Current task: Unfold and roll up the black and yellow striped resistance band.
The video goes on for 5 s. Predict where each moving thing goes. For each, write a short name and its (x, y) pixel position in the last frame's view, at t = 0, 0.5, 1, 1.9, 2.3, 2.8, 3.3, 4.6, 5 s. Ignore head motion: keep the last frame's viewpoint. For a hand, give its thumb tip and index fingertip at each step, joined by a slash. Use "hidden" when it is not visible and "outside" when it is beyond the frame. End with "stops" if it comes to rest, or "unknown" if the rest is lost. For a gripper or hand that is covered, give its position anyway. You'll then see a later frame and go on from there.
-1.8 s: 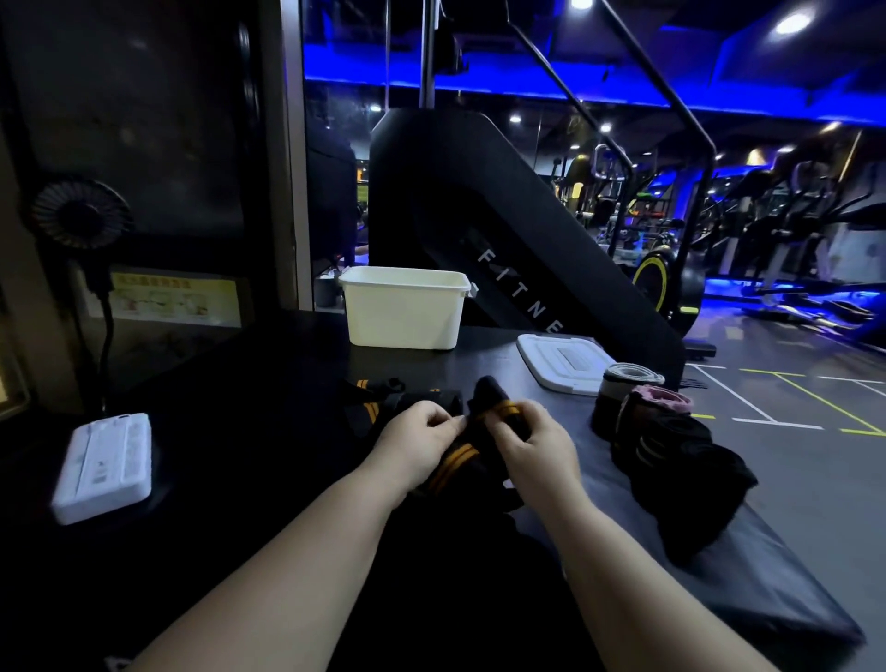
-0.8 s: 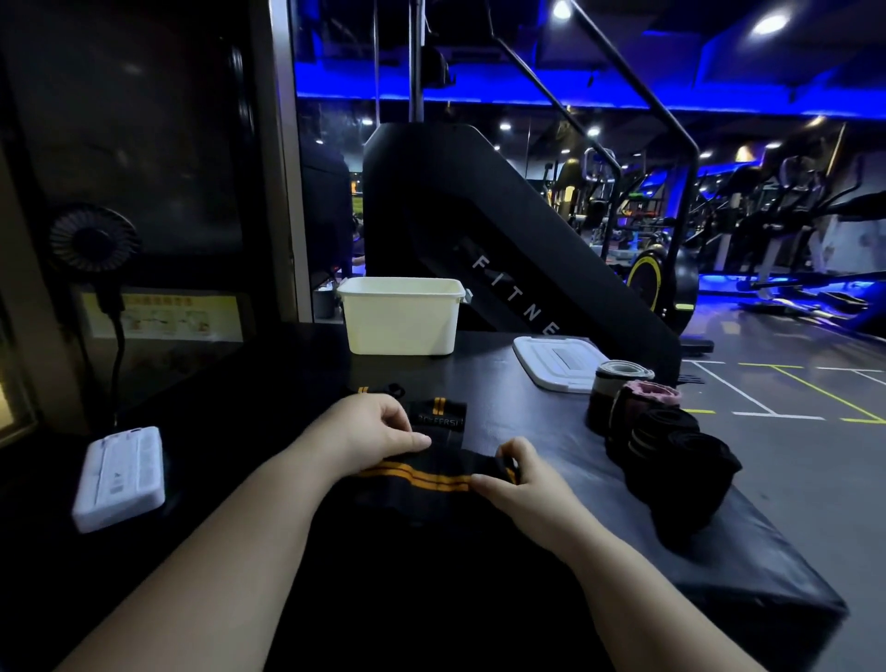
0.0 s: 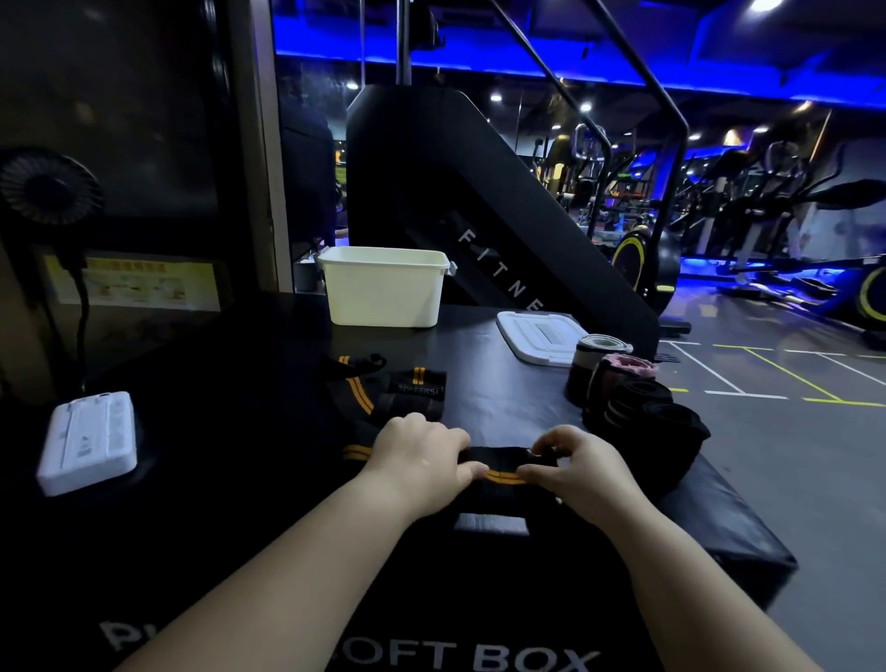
black band with yellow stripes: (491, 477) (511, 485) (509, 487) (513, 488) (515, 488) (451, 478) (408, 474) (365, 463) (372, 465)
left hand: (484, 452)/(462, 440) (515, 478)/(511, 450) (517, 478)/(510, 451) (518, 479)/(511, 450) (520, 480)/(511, 450) (433, 453)/(444, 422) (400, 453)/(401, 419) (300, 426)/(276, 422) (315, 437)/(287, 421)
right hand: (514, 475)/(531, 461) (572, 479)/(574, 458) (572, 482)/(597, 494) (632, 479)/(633, 472) (566, 481)/(561, 463) (486, 480)/(498, 457) (427, 474)/(421, 450) (390, 476)/(411, 446) (407, 471)/(416, 442)

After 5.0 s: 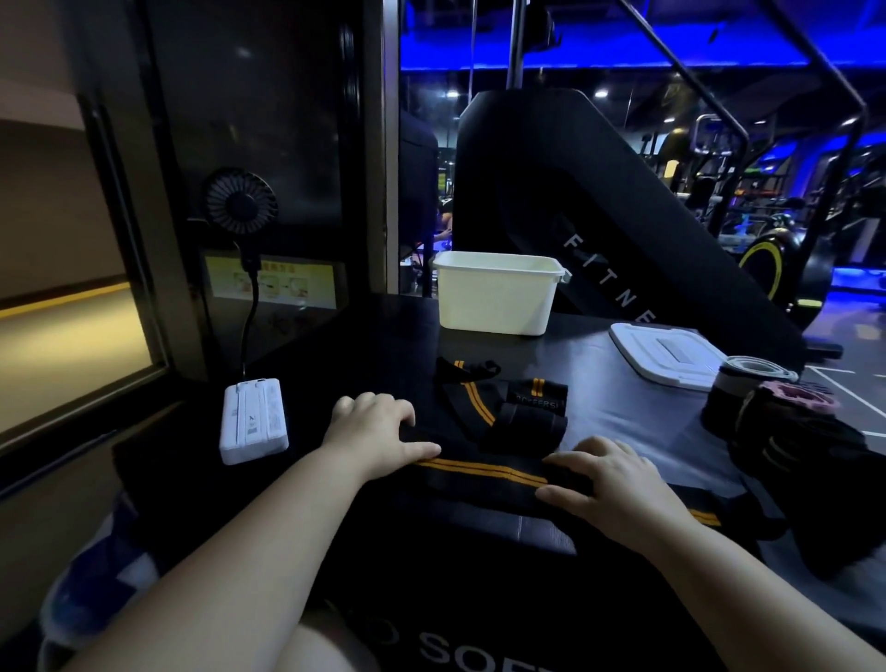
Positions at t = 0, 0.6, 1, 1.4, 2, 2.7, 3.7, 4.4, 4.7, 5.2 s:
black band with yellow stripes: (491, 474) (557, 481) stops
black band with yellow stripes: (508, 406) (514, 408) (536, 411) (566, 434) (569, 419) (574, 415) (555, 413) (557, 436) (563, 435) (566, 442)
left hand: (440, 439)/(411, 420) (510, 414)/(494, 405) (537, 408)/(531, 401) (552, 434)/(571, 413) (552, 415)/(553, 403) (551, 415)/(552, 406) (524, 396)/(529, 407) (553, 430)/(540, 431) (566, 434)/(560, 399) (581, 442)/(541, 423)
right hand: (537, 487)/(538, 456) (569, 466)/(573, 447) (583, 419)/(596, 400) (594, 411)/(623, 396) (634, 426)/(617, 392) (614, 423)/(625, 381) (627, 423)/(617, 390) (610, 442)/(606, 405) (608, 438)/(599, 405) (644, 465)/(630, 427)

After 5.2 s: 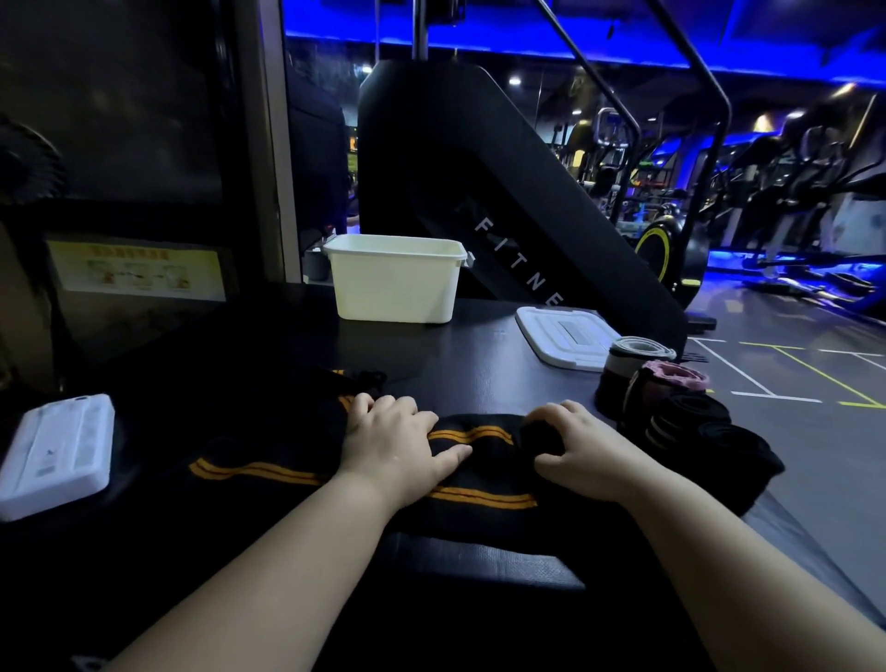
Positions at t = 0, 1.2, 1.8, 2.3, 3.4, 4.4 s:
black band with yellow stripes: (464, 436) (468, 438) (473, 445) (465, 444) (397, 433) (394, 435)
left hand: (470, 440)/(432, 420) (447, 438)/(447, 417) (454, 449)/(454, 423) (458, 450)/(463, 427) (332, 422)/(320, 401) (340, 426)/(293, 394)
right hand: (534, 457)/(521, 417) (578, 446)/(572, 440) (604, 449)/(588, 442) (479, 446)/(475, 428) (466, 446)/(475, 428) (466, 449)/(474, 431)

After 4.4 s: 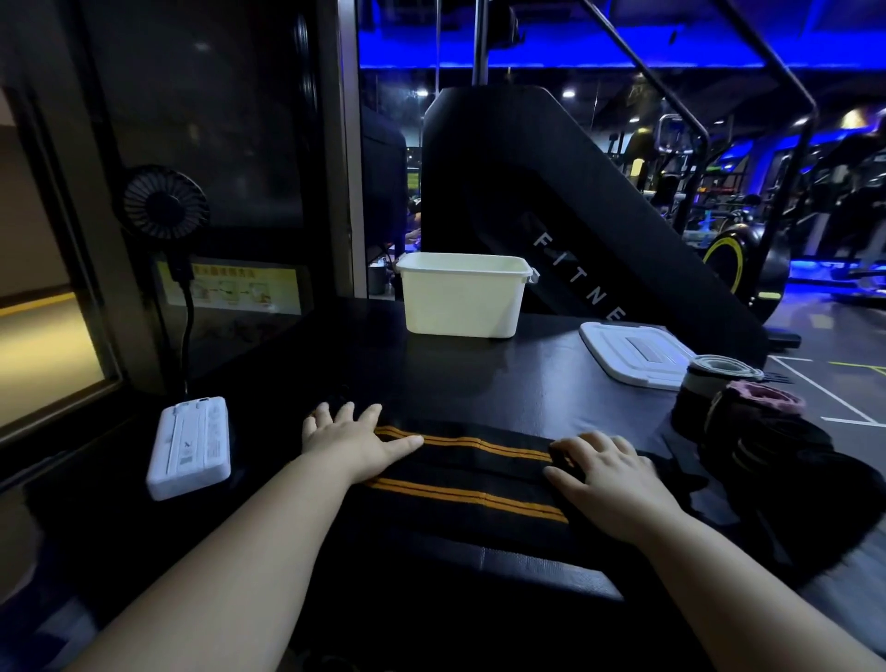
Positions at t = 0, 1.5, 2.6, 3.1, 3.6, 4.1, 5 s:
black band with yellow stripes: (471, 445) (519, 423) (521, 501) (510, 478) (479, 476) stops
left hand: (421, 434)/(376, 402) (453, 385)/(441, 389) (462, 462)/(426, 469) (456, 420)/(456, 416) (664, 520)/(639, 476) (676, 540)/(640, 479) (676, 538)/(648, 496)
right hand: (543, 462)/(549, 446) (610, 416)/(650, 413) (628, 496)/(683, 492) (618, 481)/(636, 474) (658, 506)/(671, 479) (693, 509)/(684, 475) (681, 498)/(679, 470)

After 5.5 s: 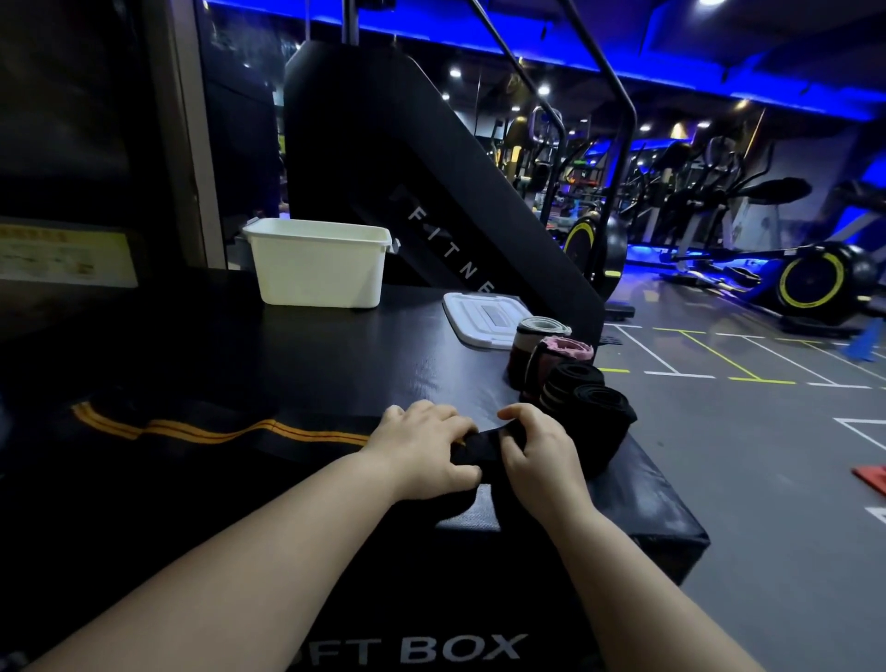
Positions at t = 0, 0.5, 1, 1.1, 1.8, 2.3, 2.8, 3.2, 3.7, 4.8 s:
black band with yellow stripes: (318, 436) (310, 435) (309, 437) (309, 437) (312, 438) (312, 442) (302, 438) (323, 442) (345, 445) (306, 450)
left hand: (482, 464)/(476, 431) (484, 469)/(469, 423) (479, 468)/(466, 415) (478, 469)/(467, 416) (473, 471)/(458, 413) (467, 467)/(464, 421) (419, 447)/(414, 409) (382, 445)/(390, 413) (359, 434)/(358, 403) (274, 439)/(285, 407)
right hand: (506, 435)/(498, 416) (506, 427)/(502, 411) (491, 436)/(504, 404) (475, 438)/(499, 405) (516, 441)/(493, 424) (463, 451)/(481, 443) (471, 452)/(484, 423) (438, 436)/(443, 399) (384, 431)/(407, 423) (337, 438)/(355, 426)

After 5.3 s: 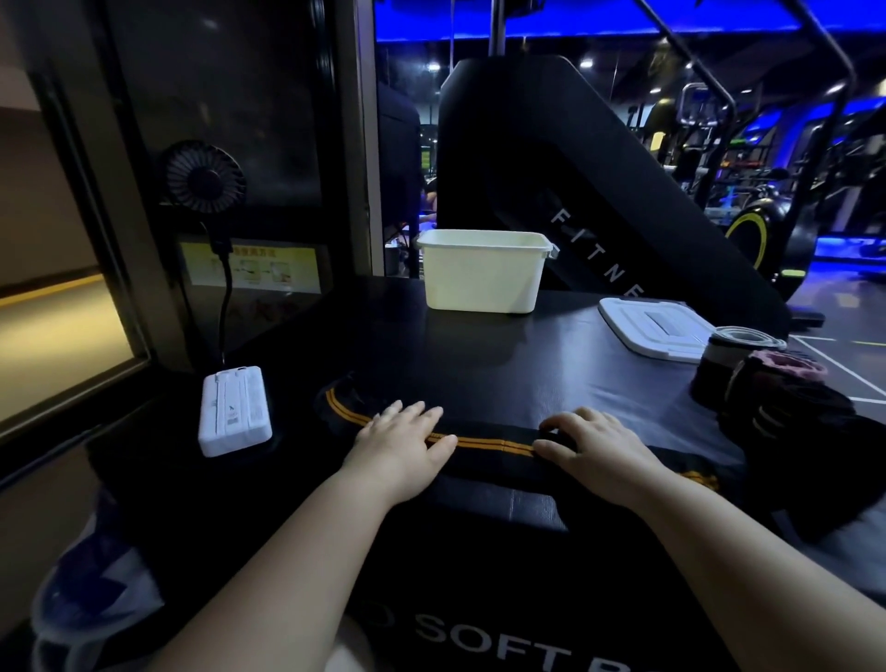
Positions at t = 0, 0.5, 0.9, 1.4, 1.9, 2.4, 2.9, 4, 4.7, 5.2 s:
black band with yellow stripes: (491, 446) (489, 446) (491, 441) (576, 416) (607, 430) (585, 413) (586, 416) (593, 416) (610, 424) (612, 426)
left hand: (452, 431)/(440, 400) (456, 435)/(415, 400) (461, 431)/(427, 394) (557, 407)/(539, 412) (566, 395)/(557, 381) (562, 357)/(552, 352) (558, 362)/(539, 348) (568, 435)/(580, 409) (621, 508)/(637, 489) (617, 484)/(604, 495)
right hand: (532, 440)/(537, 427) (530, 443)/(543, 431) (529, 445)/(548, 434) (597, 421)/(638, 423) (606, 425)/(648, 444) (585, 378)/(609, 400) (586, 382)/(604, 396) (622, 456)/(605, 418) (625, 500)/(643, 509) (634, 495)/(640, 489)

